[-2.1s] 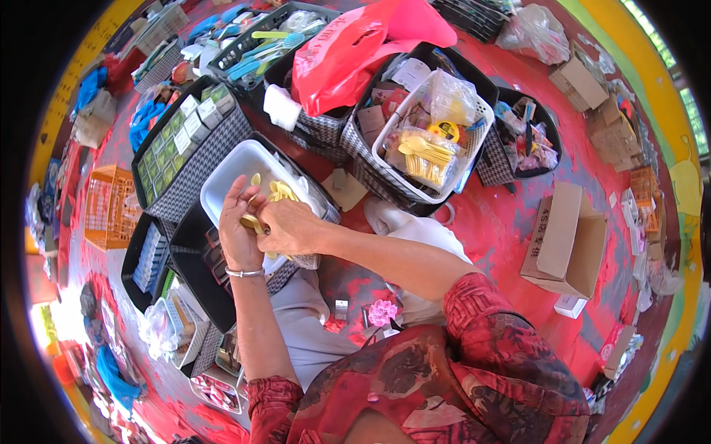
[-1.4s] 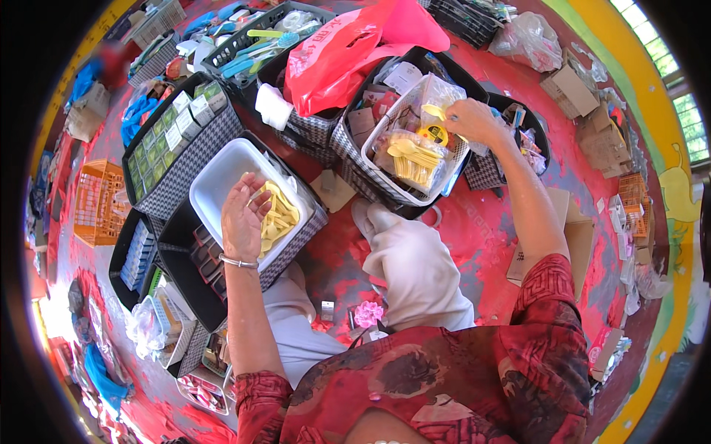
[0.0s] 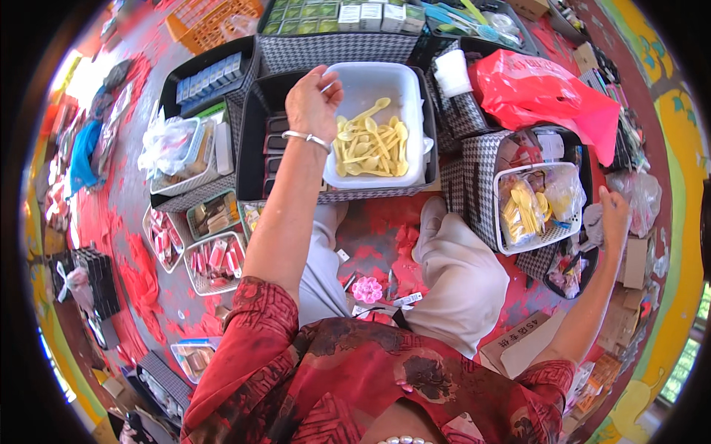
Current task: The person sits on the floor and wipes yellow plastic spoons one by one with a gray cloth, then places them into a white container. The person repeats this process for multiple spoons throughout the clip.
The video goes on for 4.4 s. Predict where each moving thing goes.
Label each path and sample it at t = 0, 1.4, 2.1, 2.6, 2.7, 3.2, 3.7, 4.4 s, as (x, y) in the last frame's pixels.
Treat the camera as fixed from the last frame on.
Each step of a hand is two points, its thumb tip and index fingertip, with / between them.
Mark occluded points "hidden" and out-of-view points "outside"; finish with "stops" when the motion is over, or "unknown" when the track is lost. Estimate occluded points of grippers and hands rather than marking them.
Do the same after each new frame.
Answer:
gray cloth: (593, 225) (447, 118) (466, 129) (437, 140) (435, 143) (496, 129) (500, 134) (480, 134)
left hand: (315, 74)/(323, 68) (420, 124)/(422, 107) (408, 124)/(411, 120) (413, 116)/(421, 114) (416, 111)/(427, 103) (343, 101)/(341, 96) (370, 144)/(354, 139) (359, 130)/(360, 139)
right hand: (602, 190)/(603, 203) (482, 109)/(458, 96) (510, 102)/(482, 92) (467, 109)/(447, 114) (456, 124)/(439, 122) (535, 117)/(512, 103) (536, 115)/(525, 106) (510, 106)/(498, 101)

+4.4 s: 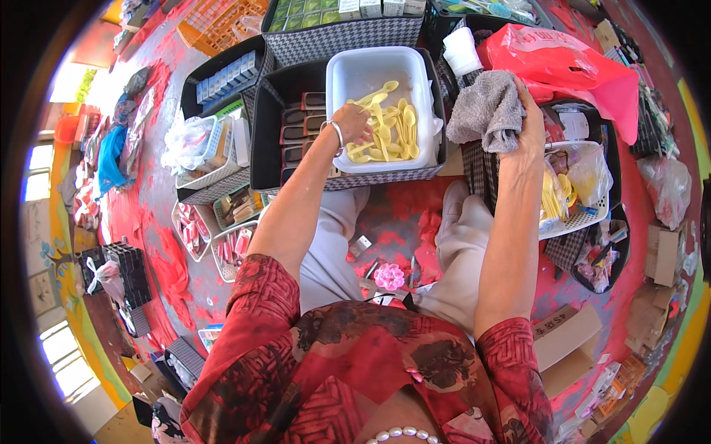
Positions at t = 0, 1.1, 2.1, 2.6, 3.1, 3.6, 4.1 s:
gray cloth: (488, 110) (484, 109) (430, 83) (425, 120) (491, 100) (424, 107) (445, 148)
yellow plastic spoon: (383, 91) (383, 93) (416, 109) (414, 119) (413, 100) (421, 90) (378, 99)
left hand: (369, 115)/(371, 125) (377, 108)/(376, 100) (394, 117)/(415, 116) (407, 123)/(426, 119) (401, 120)/(421, 110) (413, 126)/(429, 111) (380, 99)/(393, 106)
right hand: (516, 78)/(504, 74) (514, 78)/(499, 74) (440, 99)/(441, 88) (440, 124)/(428, 107) (494, 101)/(495, 88) (427, 116)/(424, 94) (392, 138)/(391, 134)

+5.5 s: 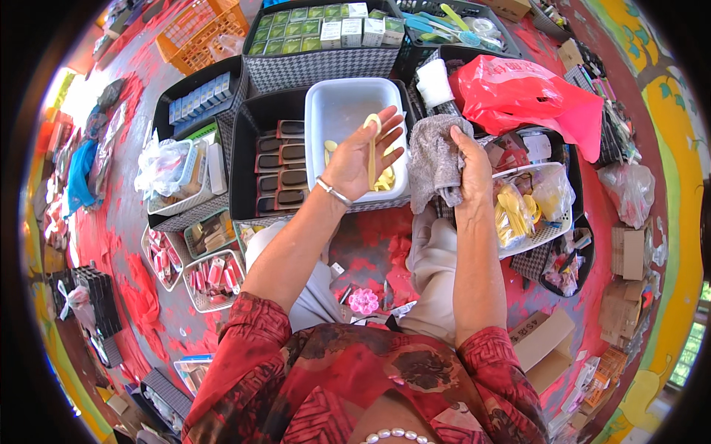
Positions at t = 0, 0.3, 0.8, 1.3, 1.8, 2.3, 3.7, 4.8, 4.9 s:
gray cloth: (437, 160) (365, 154) (396, 169) (382, 149) (458, 145) (458, 151) (430, 139) (413, 135) (416, 136)
yellow plastic spoon: (372, 139) (368, 124) (369, 128) (337, 119) hidden hidden (373, 145) stops
yellow plastic spoon: hidden hidden hidden hidden hidden hidden (401, 153) (398, 139) (398, 144)
left hand: (375, 118)/(394, 112) (363, 115)/(388, 103) (355, 110)/(375, 95) (340, 103)/(363, 105) (373, 155)/(371, 152) (371, 158)/(369, 152) (396, 164)/(398, 158) (390, 144)/(398, 158) (396, 148)/(400, 163)
right hand: (449, 129)/(440, 125) (368, 163)/(370, 142) (381, 161)/(391, 156) (379, 159)/(386, 147) (463, 122)/(462, 123) (467, 122)/(464, 120) (441, 139)/(442, 123) (410, 133)/(418, 121) (409, 135)/(416, 125)

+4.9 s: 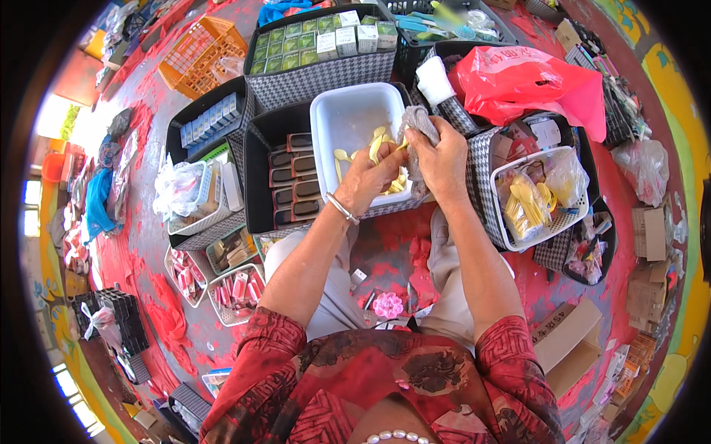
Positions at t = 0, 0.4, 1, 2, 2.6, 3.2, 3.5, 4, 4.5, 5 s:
gray cloth: (418, 135) (458, 133) (384, 146) (404, 208) (400, 174) (397, 166) (442, 180) (432, 171) (419, 149) (387, 146)
yellow plastic spoon: (375, 149) (366, 146) (351, 149) (337, 141) (345, 139) (329, 130) (304, 122) (305, 129) (321, 133) (329, 125)
yellow plastic spoon: (401, 145) (389, 139) (385, 167) (363, 126) (357, 128) hidden hidden hidden hidden hidden
yellow plastic spoon: hidden hidden hidden hidden hidden hidden hidden hidden (419, 115) (357, 129)
left hand: (399, 150)/(405, 164) (391, 143)/(403, 159) (370, 140)/(390, 136) (360, 127)/(371, 125) (367, 126)/(382, 126) (347, 119)/(364, 125) (320, 109)/(340, 115) (330, 122)/(337, 125) (344, 135)/(354, 133) (357, 124)/(369, 125)
right hand: (411, 135)/(417, 125) (456, 115)/(457, 109) (396, 155)/(388, 144) (380, 168)/(378, 181) (391, 174)/(400, 169) (391, 173)/(395, 160) (412, 148)/(429, 155) (385, 181)/(376, 180) (408, 116)/(414, 114) (386, 155)/(386, 142)

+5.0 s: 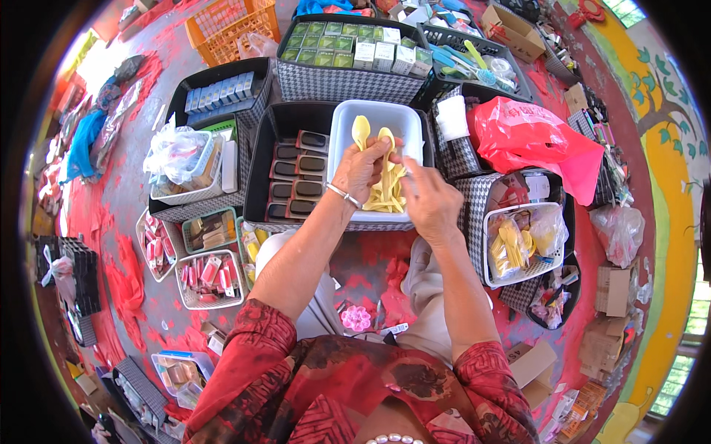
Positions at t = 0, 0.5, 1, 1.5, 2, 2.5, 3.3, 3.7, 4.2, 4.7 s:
gray cloth: (407, 169) (413, 188) (431, 180) (427, 178) (425, 169) (392, 211) (409, 202) (386, 221) (445, 202) (443, 195)
yellow plastic spoon: (361, 134) (391, 158) (403, 163) (383, 151) (397, 155) (368, 127) (367, 134) (381, 140) (334, 124) (330, 131)
yellow plastic spoon: (387, 145) (406, 164) (425, 178) (410, 162) (413, 163) (389, 141) (418, 123) hidden hidden hidden
left hand: (389, 141)/(398, 145) (407, 174)/(415, 171) (417, 181)/(421, 181) (402, 164)/(406, 164) (404, 157)/(407, 170) (388, 140)/(395, 139) (379, 131)/(401, 143) (398, 147)/(411, 160) (356, 123)/(367, 128) (359, 136)/(361, 134)
right hand: (408, 177)/(413, 166) (414, 171)/(424, 162) (449, 153)/(454, 163) (440, 164)/(447, 160) (428, 156)/(434, 153) (387, 176)/(394, 181) (405, 168)/(403, 170) (384, 178)/(381, 188) (432, 169)/(441, 173) (392, 192)/(394, 193)

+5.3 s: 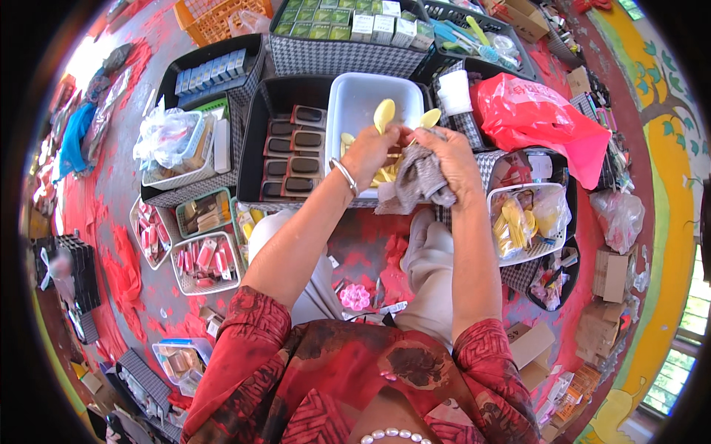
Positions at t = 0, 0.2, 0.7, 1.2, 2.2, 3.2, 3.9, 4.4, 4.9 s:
gray cloth: (418, 180) (417, 177) (416, 160) (415, 171) (412, 193) (413, 201) (404, 205) (430, 174) (421, 197)
yellow plastic spoon: (383, 117) (398, 124) (396, 131) (397, 136) (370, 123) (382, 119) (381, 114) (400, 134) hidden
yellow plastic spoon: (427, 122) (427, 124) (426, 135) (424, 145) (394, 109) hidden hidden hidden hidden
left hand: (397, 128)/(410, 134) (410, 132)/(414, 147) (400, 140)/(396, 153) (411, 151)/(410, 162) (391, 119)/(404, 123) (392, 111)/(424, 128) (398, 114)/(396, 144) (409, 140)/(404, 163) (410, 161)/(409, 167)
right hand: (418, 132)/(412, 136) (413, 137)/(414, 140) (429, 136)/(431, 124) (459, 136)/(465, 131) (402, 156)/(409, 156) (399, 161)/(394, 168) (392, 158)/(390, 163) (429, 131)/(430, 132) (409, 139)/(418, 145)

